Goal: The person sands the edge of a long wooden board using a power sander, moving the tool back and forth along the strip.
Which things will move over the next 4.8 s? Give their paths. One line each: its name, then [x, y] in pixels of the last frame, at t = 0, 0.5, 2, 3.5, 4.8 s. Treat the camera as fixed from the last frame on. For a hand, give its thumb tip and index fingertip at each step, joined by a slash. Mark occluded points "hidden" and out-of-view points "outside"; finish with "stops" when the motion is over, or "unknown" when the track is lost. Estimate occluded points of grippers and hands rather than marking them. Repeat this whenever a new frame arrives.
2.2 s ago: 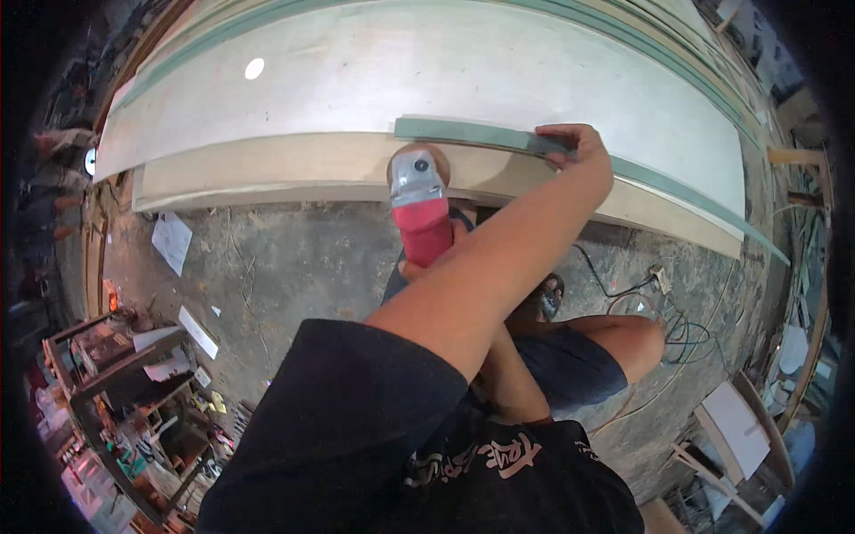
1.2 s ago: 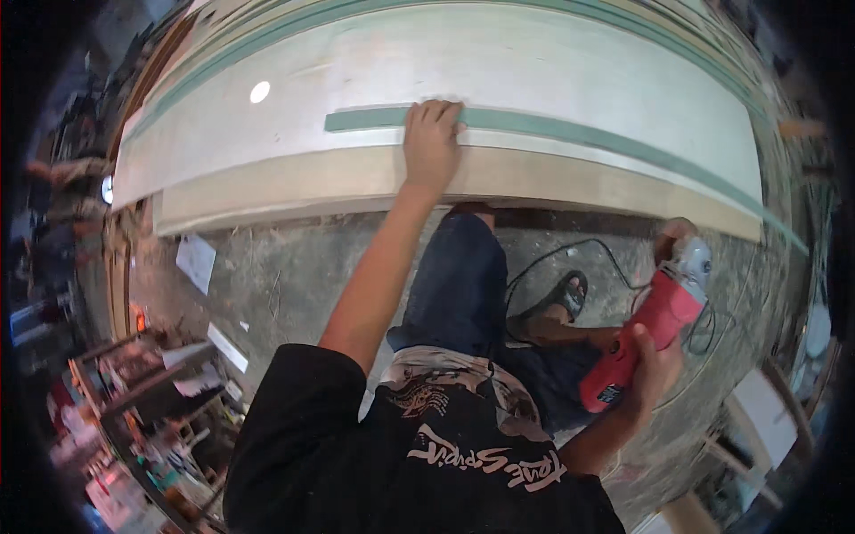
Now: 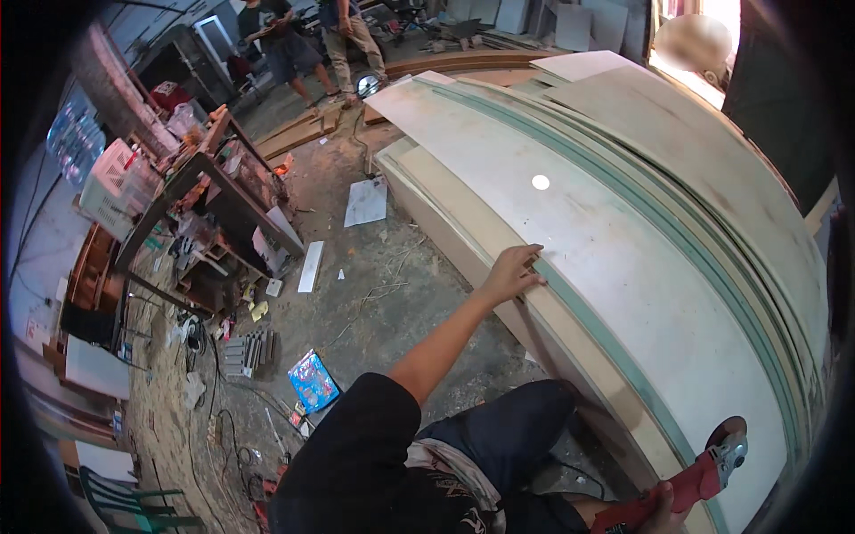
red angle grinder with sanding disc: [683, 490] [693, 477] [501, 354] stops
long green wooden strip: [641, 384] [637, 390] [610, 358] [606, 361] [586, 337]
left hand: [549, 278]/[540, 240] [522, 272]/[536, 255] [522, 296]/[537, 286] [521, 294]/[534, 285] [518, 292]/[527, 281]
right hand: [665, 483]/[686, 475] [682, 471]/[693, 464] [475, 342]/[507, 352] stops

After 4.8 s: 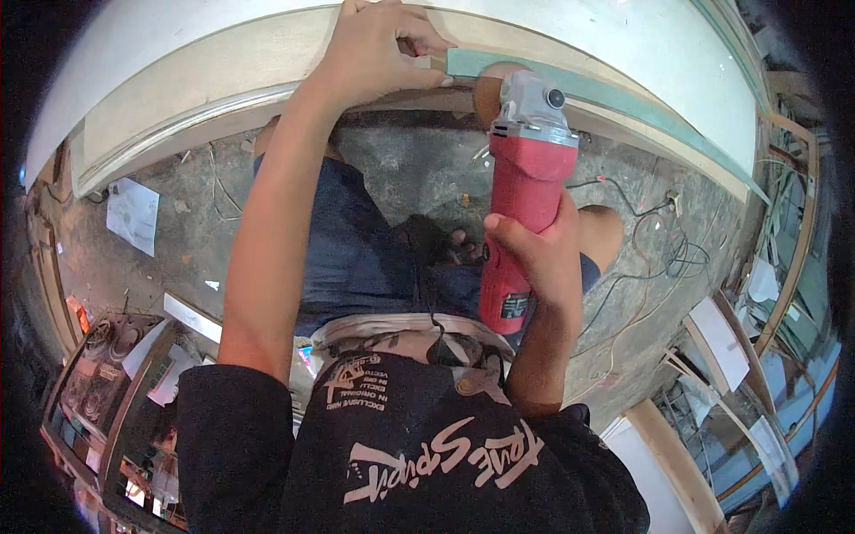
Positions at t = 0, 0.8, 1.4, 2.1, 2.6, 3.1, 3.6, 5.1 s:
long green wooden strip: [615, 96] [605, 93] [607, 94] [607, 93] [602, 92] [597, 90] [592, 90] [605, 94]

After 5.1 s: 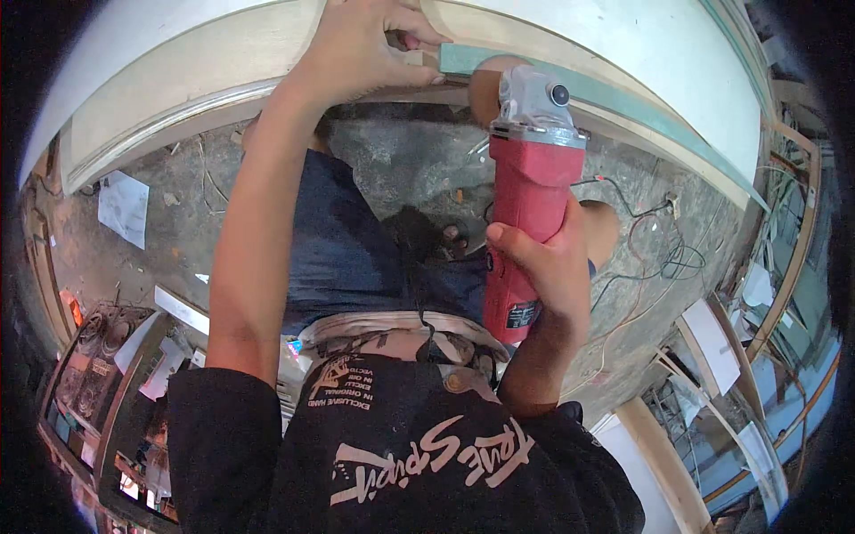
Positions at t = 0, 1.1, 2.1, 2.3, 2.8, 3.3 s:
red angle grinder with sanding disc: [530, 191] [535, 187] [529, 188] [534, 187] [539, 189] [619, 222]
left hand: [430, 78]/[425, 48] [430, 76]/[421, 49] [426, 74]/[419, 48] [429, 72]/[424, 48] [429, 76]/[420, 50] [423, 61]/[433, 31]
right hand: [489, 225]/[513, 182] [494, 219]/[518, 182] [491, 221]/[515, 182] [494, 220]/[517, 183] [498, 219]/[521, 183] [606, 218]/[609, 202]

